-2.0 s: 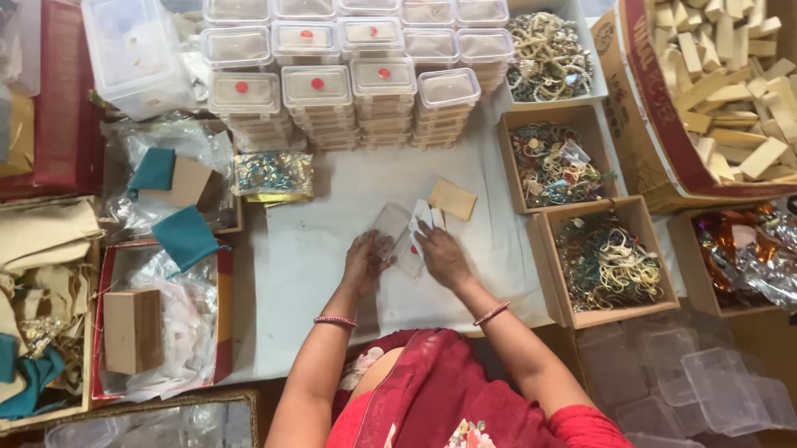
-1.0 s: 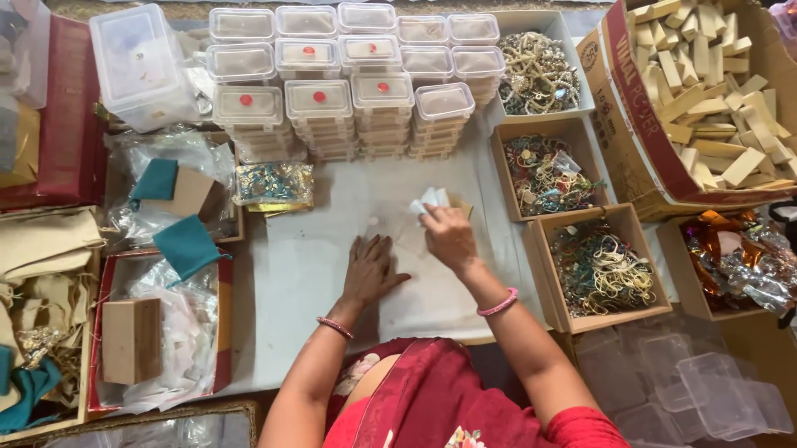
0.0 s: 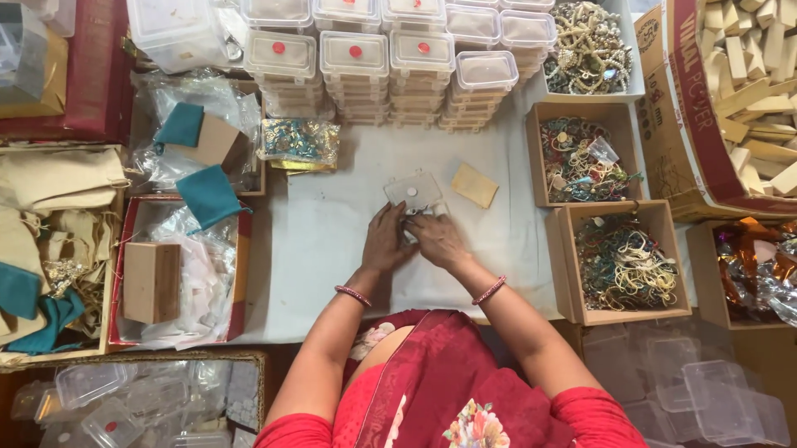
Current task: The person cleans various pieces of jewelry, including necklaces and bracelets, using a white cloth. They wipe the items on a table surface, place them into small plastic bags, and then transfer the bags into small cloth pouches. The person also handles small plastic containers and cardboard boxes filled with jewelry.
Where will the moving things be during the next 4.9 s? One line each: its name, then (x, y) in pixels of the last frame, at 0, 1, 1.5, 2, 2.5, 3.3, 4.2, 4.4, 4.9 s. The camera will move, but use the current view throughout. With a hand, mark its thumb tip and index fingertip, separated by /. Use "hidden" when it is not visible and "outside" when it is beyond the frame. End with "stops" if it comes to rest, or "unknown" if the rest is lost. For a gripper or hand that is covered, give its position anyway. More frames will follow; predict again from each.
white wiping cloth: (418, 219) (430, 190) (535, 181) stops
small clear plastic container with red sticker: (416, 202) (419, 205) (432, 208) (431, 210) (430, 207) (428, 206) (436, 203) (436, 200) (434, 223)
beige cloth pouch: (474, 185) (474, 185) (481, 182) (445, 209) (429, 225) (424, 220) (433, 219) stops
left hand: (416, 247)/(402, 203) (421, 251)/(404, 200) (421, 249)/(417, 219) (414, 243)/(407, 210) (417, 253)/(418, 242) (412, 244)/(412, 238) (418, 242)/(412, 234) (417, 216)/(412, 200) (418, 227)/(418, 208)
right hand: (420, 236)/(405, 226) (420, 208)/(420, 190) (494, 199)/(486, 188) (459, 209)/(455, 200) (439, 253)/(430, 237) (439, 241)/(439, 231) (429, 250)/(431, 234) (438, 229)/(443, 213) (454, 217)/(447, 209)

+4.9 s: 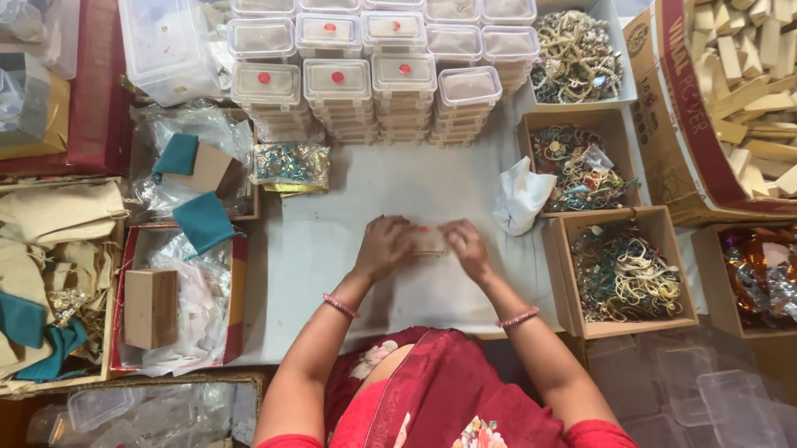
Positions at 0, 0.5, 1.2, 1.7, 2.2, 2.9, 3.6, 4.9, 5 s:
white wiping cloth: (523, 195) (523, 195) (523, 195) (523, 195) (523, 195) (541, 220) (500, 210) stops
small clear plastic container with red sticker: (426, 240) (429, 243) (433, 249) (490, 44) (463, 10) outside stops
left hand: (412, 245)/(411, 225) (412, 246)/(413, 232) (420, 257)/(422, 238) (400, 228)/(394, 199) (404, 247)/(396, 232) (402, 240)/(398, 222) (396, 240)/(393, 219) (396, 246)/(403, 222) (397, 247)/(402, 220)
right hand: (448, 233)/(441, 224) (441, 259)/(442, 233) (442, 256)/(441, 239) (509, 71)/(520, 46) (482, 25)/(480, 7) (523, 234)/(514, 222) (584, 259)/(582, 242) (683, 284)/(699, 282) (696, 276)/(708, 272)

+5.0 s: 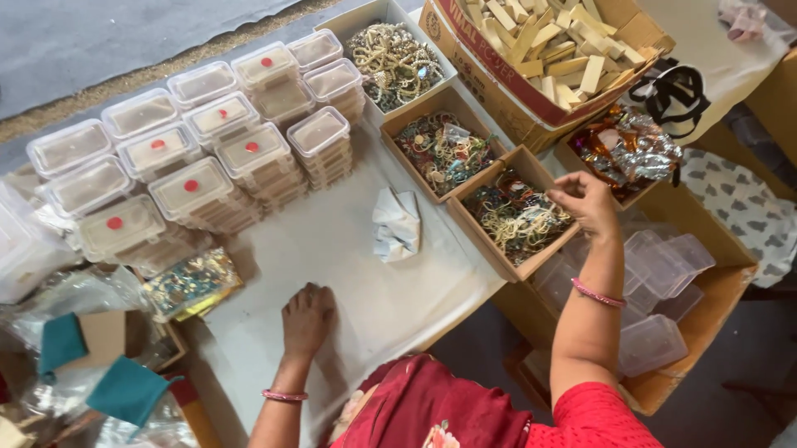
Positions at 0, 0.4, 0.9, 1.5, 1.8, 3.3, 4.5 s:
white wiping cloth: (396, 224) (396, 224) (396, 224) (396, 224) (383, 232) (418, 225) (322, 291)
thin beaded necklace: (543, 205) (448, 220) (357, 271) (342, 285) (338, 294) (361, 269) (362, 278)
left hand: (331, 312)/(321, 286) (396, 268)/(383, 239) (360, 271)/(351, 261) (319, 284)/(310, 271) (312, 315)/(301, 307) (331, 278)/(326, 269) (311, 314)/(307, 314)
right hand: (550, 194)/(555, 186) (455, 217)/(451, 209) (374, 278)/(353, 244) (372, 289)/(361, 280) (374, 251)/(368, 229) (424, 244)/(408, 230) (350, 306)/(329, 305)

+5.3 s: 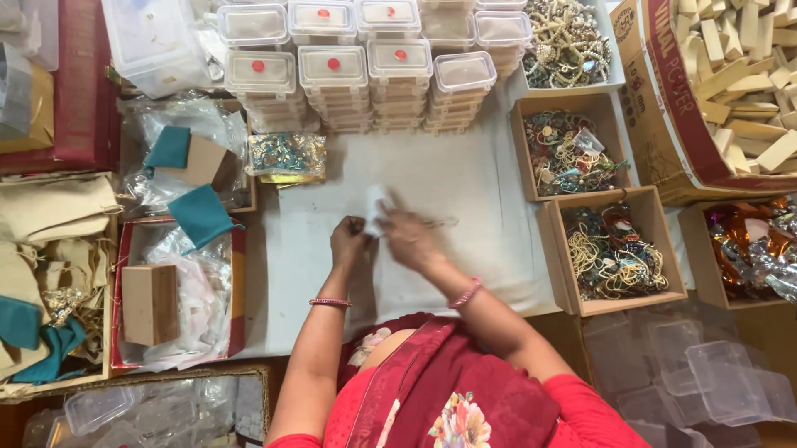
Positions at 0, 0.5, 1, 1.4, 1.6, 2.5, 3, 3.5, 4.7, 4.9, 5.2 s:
white wiping cloth: (376, 209) (480, 202) (448, 204) (377, 218) (433, 212) (454, 194) (465, 209) (432, 209) (403, 214) (456, 204) (401, 212)
thin beaded necklace: (426, 224) (418, 229) (412, 231) (430, 227) (403, 233) (418, 226) (417, 223) (402, 217) (382, 222) (413, 225) (441, 215)
left hand: (369, 230)/(366, 224) (372, 230)/(368, 228) (374, 234)/(369, 231) (372, 235)/(368, 232) (370, 237)/(365, 233) (382, 228)/(369, 223) (377, 221)/(369, 221) (373, 217)/(368, 213) (368, 221)/(360, 217) (375, 232)/(367, 229) (391, 233)/(385, 225)
right hand: (397, 233)/(382, 223) (477, 222)/(471, 203) (462, 226)/(451, 213) (409, 238)/(390, 223) (451, 236)/(432, 222) (460, 217)/(447, 204) (477, 227)/(463, 216) (447, 232)/(432, 217) (420, 240)/(401, 224) (467, 226)/(451, 211) (421, 236)/(405, 222)

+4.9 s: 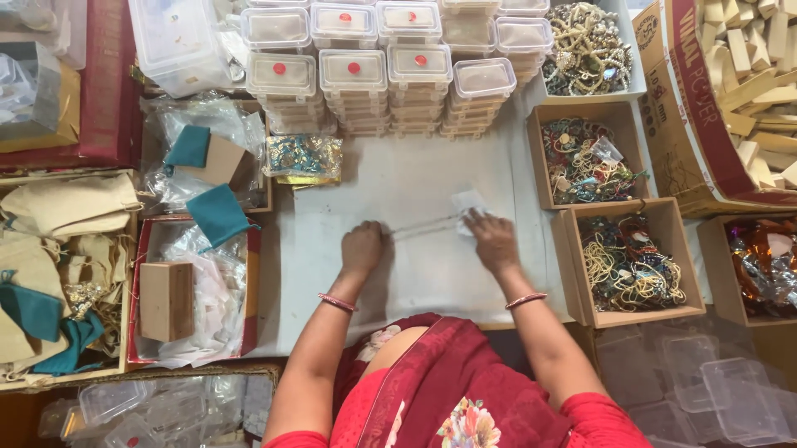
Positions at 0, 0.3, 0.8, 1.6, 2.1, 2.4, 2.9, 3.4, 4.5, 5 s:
white wiping cloth: (468, 209) (413, 215) (457, 199) (510, 219) stops
thin beaded necklace: (422, 228) (451, 219) (436, 226) (432, 225) (430, 226) (421, 234) (420, 230) (415, 218) (420, 216) (410, 213)
left hand: (384, 233)/(377, 230) (401, 235)/(394, 227) (408, 229)/(401, 220) (424, 233)/(428, 218) (420, 232)/(416, 220) (410, 237)/(404, 232) (416, 225)/(416, 222) (406, 202)/(415, 197) (415, 219)/(416, 218) (403, 217)/(407, 194)
right hand: (477, 232)/(461, 216) (431, 239)/(415, 224) (465, 230)/(449, 210) (440, 229)/(440, 221) (439, 234)/(439, 222) (430, 228)/(429, 219) (423, 220)/(423, 215) (421, 226)/(420, 219) (429, 207)/(428, 201) (414, 227)/(415, 220)

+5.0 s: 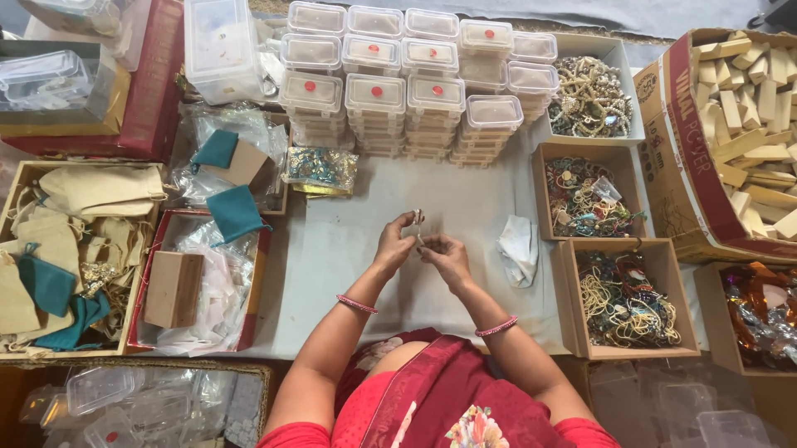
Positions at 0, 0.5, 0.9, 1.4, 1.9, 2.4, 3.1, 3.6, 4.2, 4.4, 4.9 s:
thin beaded necklace: (420, 234) (424, 239) (424, 239) (423, 238) (414, 247) (400, 259) (422, 268) (436, 260) stops
teal cloth pouch: (235, 213) (235, 213) (235, 213) (235, 213) (235, 213) (235, 213) (235, 213) (220, 203) (154, 154) stops
left hand: (413, 237)/(419, 215) (423, 236)/(424, 238) (424, 238)/(425, 240) (423, 244)/(422, 243) (412, 242)/(414, 246) (397, 261)/(392, 257) (404, 272)/(396, 259) (221, 222)/(221, 213) (194, 196)/(185, 188) (202, 227)/(206, 224) (212, 233)/(208, 224)
right hand: (422, 247)/(423, 241) (430, 236)/(429, 224) (428, 237)/(427, 230) (431, 238)/(426, 228) (424, 244)/(417, 235) (409, 253)/(401, 247) (418, 257)/(410, 252) (441, 253)/(434, 243) stops

